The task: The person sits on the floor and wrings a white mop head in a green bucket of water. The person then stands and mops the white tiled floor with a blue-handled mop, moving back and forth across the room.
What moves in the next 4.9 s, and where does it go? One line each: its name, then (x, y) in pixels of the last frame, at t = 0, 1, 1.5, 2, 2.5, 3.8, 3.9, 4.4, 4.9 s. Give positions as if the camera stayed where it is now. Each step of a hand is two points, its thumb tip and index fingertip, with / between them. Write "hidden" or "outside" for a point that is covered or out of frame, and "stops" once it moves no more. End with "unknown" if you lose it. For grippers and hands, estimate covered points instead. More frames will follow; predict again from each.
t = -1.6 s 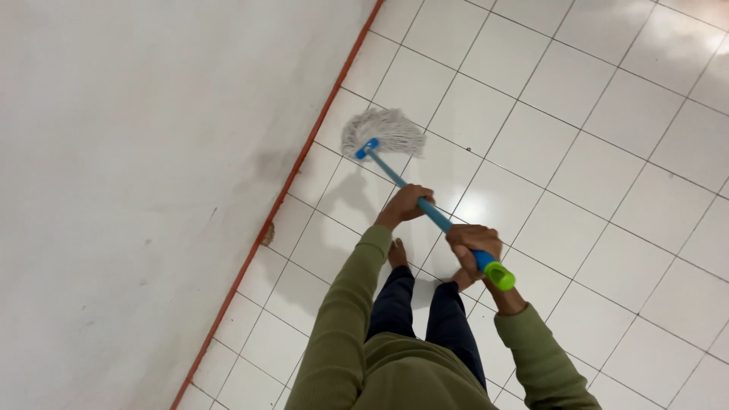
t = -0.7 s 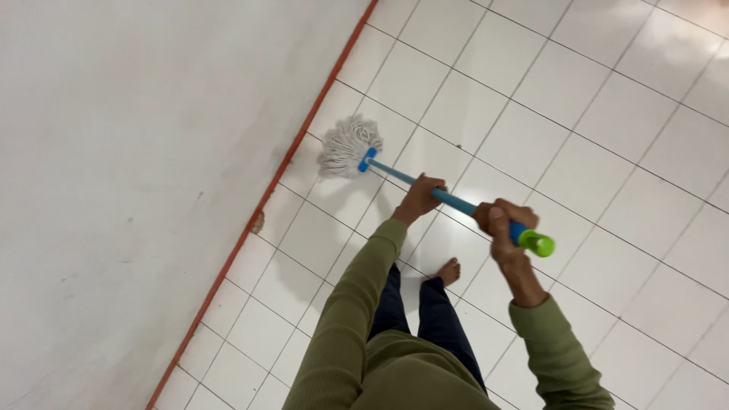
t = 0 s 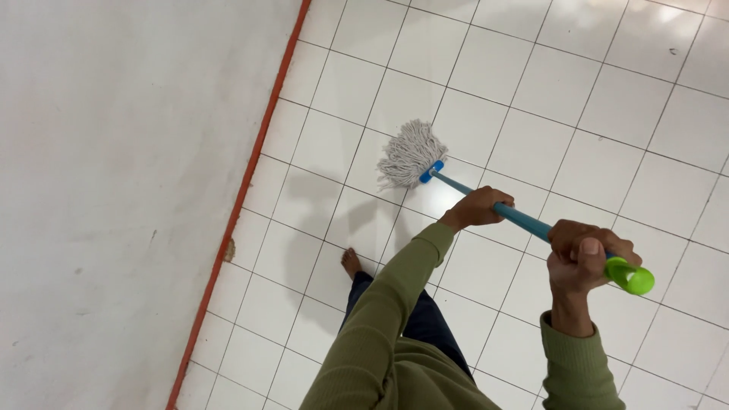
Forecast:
blue-handled string mop: (466, 190) (293, 186) (235, 218) (249, 167) (266, 197) (324, 180) (321, 193) (346, 203) (438, 161)
left hand: (502, 213)/(502, 217) (342, 201)/(344, 196) (294, 216)/(295, 213) (309, 176)/(304, 181) (324, 194)/(325, 191) (380, 181)/(378, 185) (374, 190)/(375, 190) (394, 194)/(390, 196) (475, 177)/(462, 185)
right hand: (590, 236)/(591, 266) (338, 214)/(342, 227) (261, 204)/(276, 226) (255, 197)/(270, 220) (315, 161)/(325, 183) (377, 163)/(373, 190) (383, 153)/(381, 181) (411, 187)/(413, 214) (466, 231)/(466, 254)

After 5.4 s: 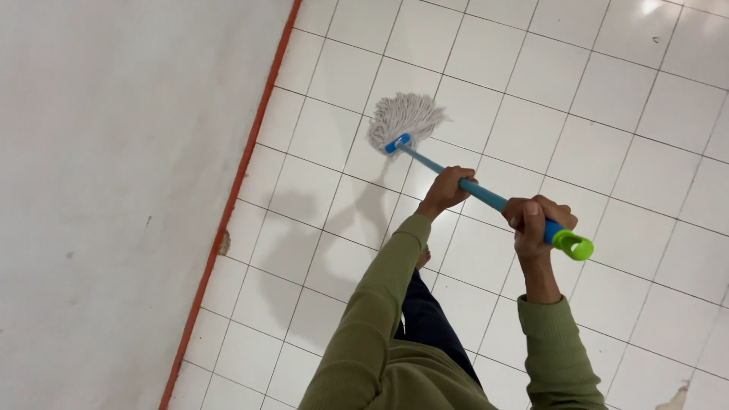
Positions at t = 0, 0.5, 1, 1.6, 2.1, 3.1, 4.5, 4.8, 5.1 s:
blue-handled string mop: (437, 169) (369, 208) (450, 176) (622, 141) (588, 161) (424, 209) (593, 169) (517, 172) (448, 180)
left hand: (474, 186)/(464, 188) (407, 212)/(402, 216) (478, 185)/(470, 193) (632, 177)/(612, 180) (597, 198)/(597, 195) (453, 199)/(451, 204) (602, 197)/(602, 196) (535, 195)/(533, 193) (478, 192)/(469, 195)
right hand: (533, 199)/(516, 226) (465, 216)/(457, 241) (572, 199)/(555, 226) (710, 211)/(677, 227) outside/(709, 243) (523, 189)/(517, 218) outside (658, 207)/(632, 232) (539, 216)/(529, 230)

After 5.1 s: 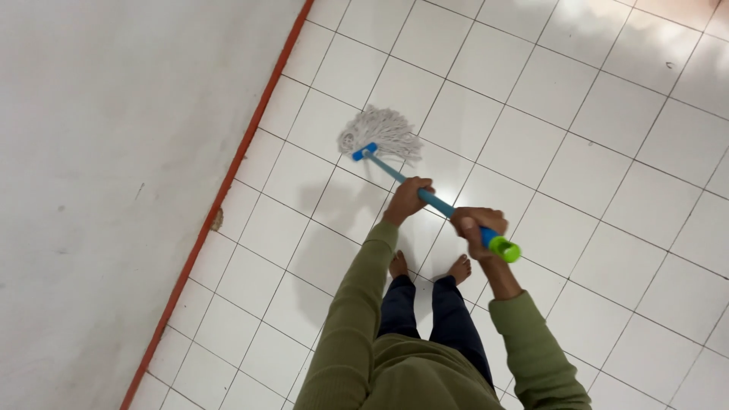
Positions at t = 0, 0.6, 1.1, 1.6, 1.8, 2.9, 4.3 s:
blue-handled string mop: (399, 177) (417, 197) (568, 210) (571, 219) (518, 208) (569, 231) (534, 216)
left hand: (436, 193)/(427, 196) (455, 203)/(446, 209) (592, 228)/(583, 227) (591, 241)/(587, 245) (539, 230)/(546, 229) (586, 244)/(583, 248) (539, 224)/(541, 225)
right hand: (460, 217)/(453, 230) (505, 230)/(496, 254) (674, 246)/(673, 273) (721, 279)/(710, 300) (656, 263)/(648, 284) outside (677, 269)/(664, 297)

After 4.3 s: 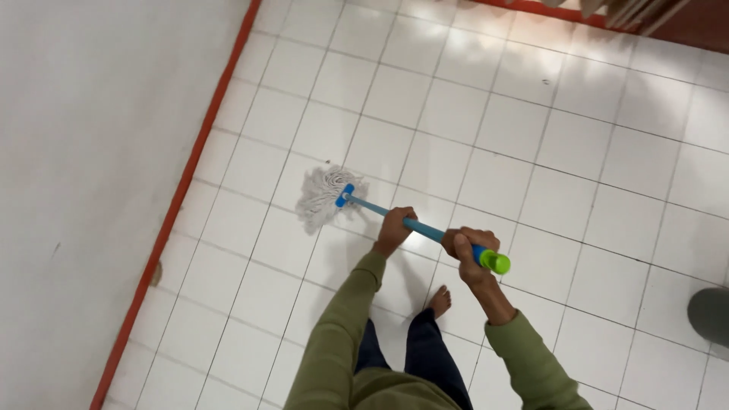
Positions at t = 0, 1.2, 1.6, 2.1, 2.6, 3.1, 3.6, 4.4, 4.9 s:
blue-handled string mop: (383, 212) (553, 216) (477, 216) (400, 224) (421, 229) (571, 229) (626, 253) (440, 249) (386, 265)
left hand: (415, 223)/(416, 223) (564, 253)/(566, 254) (498, 248)/(495, 247) (433, 234)/(422, 242) (447, 233)/(435, 243) (587, 247)/(575, 251) (637, 281)/(633, 282) (470, 262)/(464, 264) (419, 274)/(417, 261)
right hand: (455, 231)/(458, 259) (649, 280)/(635, 307) (560, 290)/(547, 306) (463, 270)/(461, 283) (500, 272)/(499, 298) (690, 295)/(668, 313) outside (516, 313)/(519, 334) (479, 289)/(484, 310)

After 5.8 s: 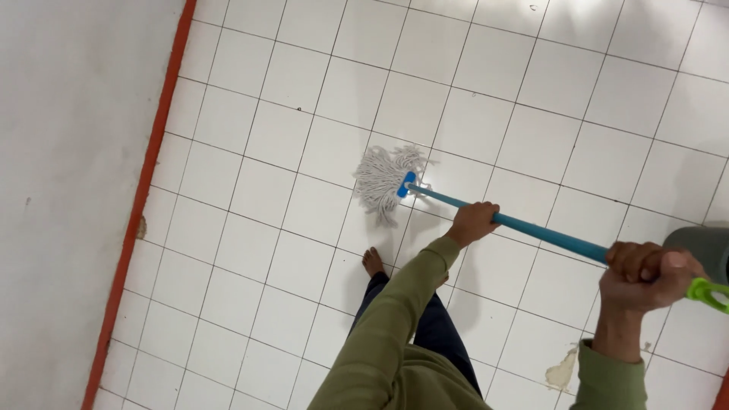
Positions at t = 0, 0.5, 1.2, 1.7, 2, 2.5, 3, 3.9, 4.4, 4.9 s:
blue-handled string mop: (454, 203) (367, 183) (439, 197) (522, 218) (474, 209) (351, 172) (393, 172) (635, 203) (532, 213) (396, 204)
left hand: (499, 222)/(493, 222) (397, 199)/(396, 185) (464, 204)/(470, 205) (563, 240)/(556, 241) (510, 233)/(507, 230) (382, 179)/(384, 170) (426, 174)/(413, 177) (653, 230)/(625, 232) (569, 234)/(548, 238) (422, 211)/(422, 204)
right hand: (669, 254)/(656, 282) (495, 226)/(486, 240) (597, 221)/(597, 248) outside (671, 292)/(653, 310) (440, 209)/(436, 231) (495, 193)/(493, 219) outside outside/(720, 318) (499, 235)/(500, 259)

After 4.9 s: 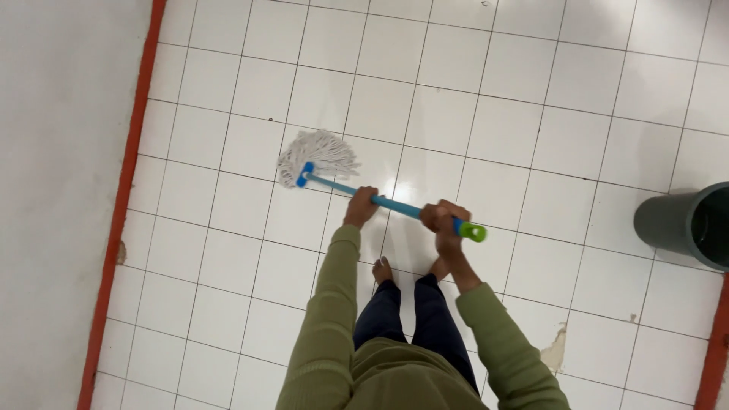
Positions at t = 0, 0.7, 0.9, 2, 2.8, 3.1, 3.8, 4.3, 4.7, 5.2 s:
blue-handled string mop: (350, 191) (412, 191) (459, 181) (520, 210) (374, 228) (418, 229) (667, 238) (619, 259) (520, 249) (511, 249)
left hand: (384, 200)/(383, 193) (439, 195)/(434, 195) (482, 191)/(476, 191) (552, 230)/(547, 233) (410, 225)/(406, 222) (445, 227)/(445, 217) (661, 247)/(646, 250) (615, 275)/(617, 279) (531, 264)/(535, 258) (520, 256)/(518, 257)
right hand: (439, 205)/(444, 228) (532, 205)/(530, 231) (607, 203)/(596, 231) (717, 263)/(709, 291) (474, 243)/(480, 269) (543, 248)/(547, 274) outside outside (690, 327)/(680, 355) (673, 316)/(669, 343)

